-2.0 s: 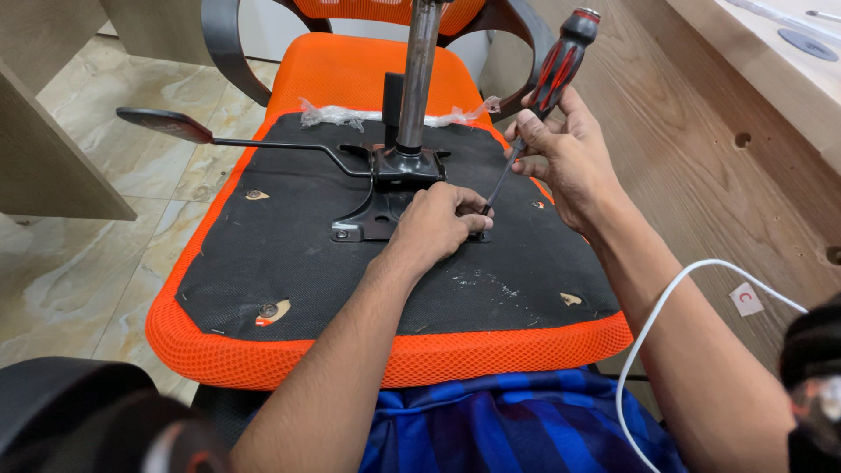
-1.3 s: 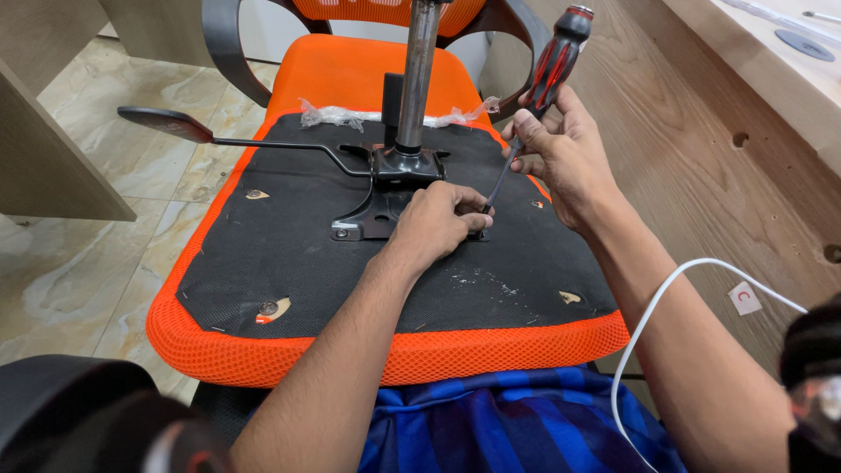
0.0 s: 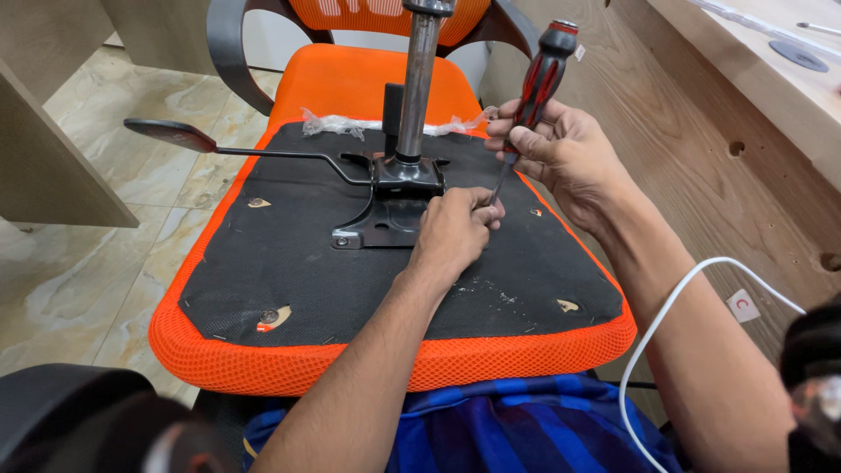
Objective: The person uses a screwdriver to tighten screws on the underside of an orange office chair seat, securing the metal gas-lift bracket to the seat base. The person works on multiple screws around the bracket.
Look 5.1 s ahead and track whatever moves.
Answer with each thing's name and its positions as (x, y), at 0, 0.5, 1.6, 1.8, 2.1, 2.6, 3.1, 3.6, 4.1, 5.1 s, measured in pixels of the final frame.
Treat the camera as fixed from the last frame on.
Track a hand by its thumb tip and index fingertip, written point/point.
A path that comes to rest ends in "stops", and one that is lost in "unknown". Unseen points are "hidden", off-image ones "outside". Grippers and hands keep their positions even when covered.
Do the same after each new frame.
red and black screwdriver: (534, 102) (534, 103) (517, 103) (508, 107) (502, 106) (519, 108) (517, 110) (534, 107) (550, 113) (538, 105)
right hand: (509, 129)/(508, 109) (511, 131)/(501, 113) (495, 143)/(485, 123) (492, 155)/(489, 130) (489, 153)/(487, 132) (491, 151)/(505, 131) (507, 153)/(497, 131) (506, 150)/(504, 128) (508, 151)/(510, 134) (508, 135)/(523, 129)

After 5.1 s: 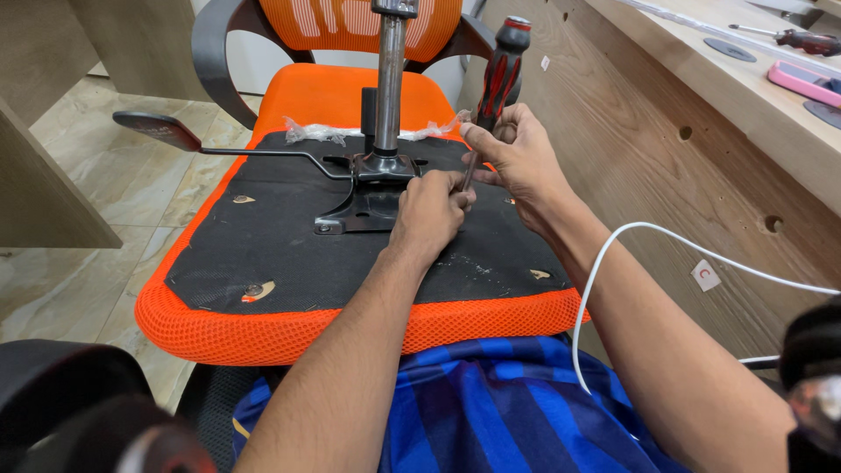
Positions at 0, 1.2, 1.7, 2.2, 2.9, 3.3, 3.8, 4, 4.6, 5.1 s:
right hand: (470, 126)/(484, 122) (475, 128)/(472, 116) (474, 128)/(470, 118) (463, 132)/(473, 120) (478, 130)/(471, 116) (472, 131)/(473, 119) (462, 136)/(485, 121) (471, 131)/(470, 121) (471, 131)/(466, 116) (470, 127)/(461, 116)

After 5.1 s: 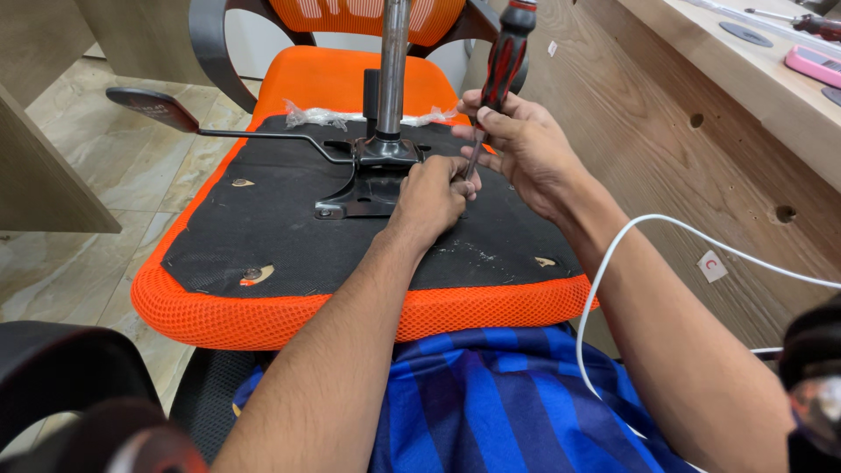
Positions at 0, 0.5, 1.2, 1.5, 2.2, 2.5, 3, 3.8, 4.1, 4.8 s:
right hand: (479, 112)/(469, 102) (478, 115)/(474, 105) (472, 116)/(472, 104) (473, 109)/(471, 107) (478, 117)/(471, 106) (467, 124)/(481, 111) (465, 126)/(480, 111) (481, 114)/(476, 99) (474, 117)/(493, 104) (473, 113)/(470, 103)

